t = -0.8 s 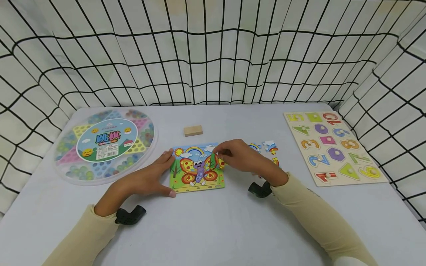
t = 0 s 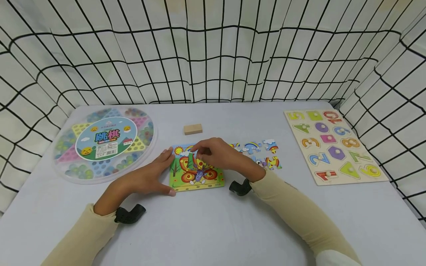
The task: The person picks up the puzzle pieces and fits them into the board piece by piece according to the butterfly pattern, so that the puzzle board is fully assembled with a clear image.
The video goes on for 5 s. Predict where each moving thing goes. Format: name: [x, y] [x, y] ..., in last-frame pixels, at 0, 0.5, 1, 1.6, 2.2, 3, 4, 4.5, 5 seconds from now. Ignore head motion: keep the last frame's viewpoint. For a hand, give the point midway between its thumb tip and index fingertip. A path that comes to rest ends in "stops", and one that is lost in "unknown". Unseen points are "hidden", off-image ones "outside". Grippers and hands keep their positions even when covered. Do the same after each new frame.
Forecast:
puzzle piece with green tree and wing: [196, 162] [187, 162] [183, 163] stops
puzzle piece with purple butterfly face: [260, 164] [260, 164] [260, 164] [260, 164] [260, 164] [260, 164] [247, 163] [213, 161] [201, 162]
right hand: [187, 155] [180, 156] [174, 157] [174, 161] [192, 148] [250, 158] [237, 154] [205, 150] [189, 152]

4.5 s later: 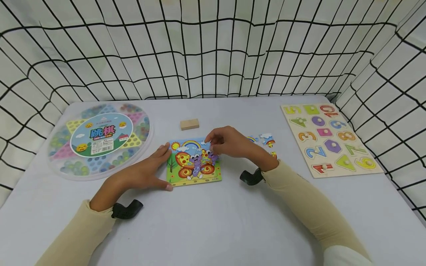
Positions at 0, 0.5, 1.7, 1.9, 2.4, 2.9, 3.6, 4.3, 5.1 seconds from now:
puzzle piece with purple butterfly face: [210, 156] [198, 157] [194, 159] stops
puzzle piece with yellow spotted wing: [273, 155] [273, 155] [273, 155] [273, 155] [273, 155] [273, 155] [269, 158] [245, 151] [211, 154]
right hand: [202, 146] [186, 148] [183, 154] [183, 155] [190, 145] [236, 141] [261, 157] [239, 150] [203, 147]

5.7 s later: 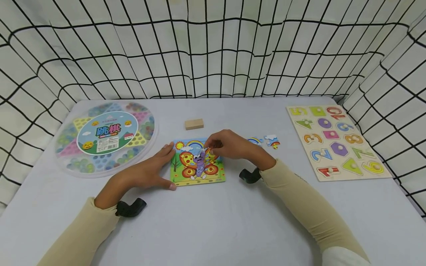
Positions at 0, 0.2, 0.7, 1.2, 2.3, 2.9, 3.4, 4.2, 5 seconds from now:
puzzle piece with yellow sun: [237, 144] [237, 144] [237, 144] [237, 144] [237, 144] [235, 146] [235, 146] [220, 142] [199, 144]
right hand: [200, 151] [199, 153] [198, 154] [198, 155] [212, 142] [227, 143] [226, 142] [211, 136] [191, 139]

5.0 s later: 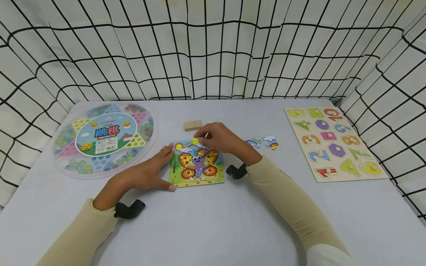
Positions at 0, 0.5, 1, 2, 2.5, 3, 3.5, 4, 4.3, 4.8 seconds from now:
puzzle piece with yellow sun: [199, 145] [192, 146] [183, 147] stops
right hand: [190, 140] [183, 140] [176, 142] [171, 146] [172, 147] [172, 148] [172, 148] [176, 143] [187, 138] [216, 135]

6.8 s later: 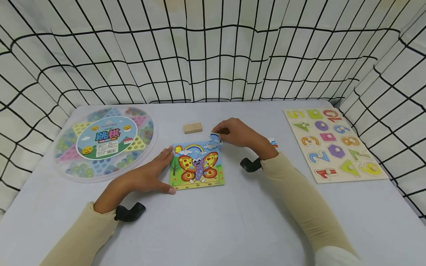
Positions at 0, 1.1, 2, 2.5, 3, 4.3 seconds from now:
puzzle piece with rainbow: [214, 141] [196, 148] stops
right hand: [208, 135] [188, 143] [186, 146] [187, 147] [195, 143] [259, 136]

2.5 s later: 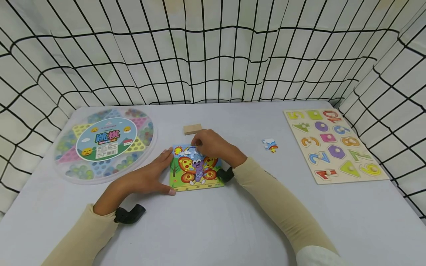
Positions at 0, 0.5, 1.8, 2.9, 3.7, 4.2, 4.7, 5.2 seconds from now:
puzzle piece with cloud and wing tip: [270, 145] [270, 145] [270, 144] [271, 146] [265, 144] [247, 147] [231, 147] [220, 147]
right hand: [186, 148] [195, 143] [259, 136] [260, 142] [254, 137] [238, 140] [223, 139] [211, 140]

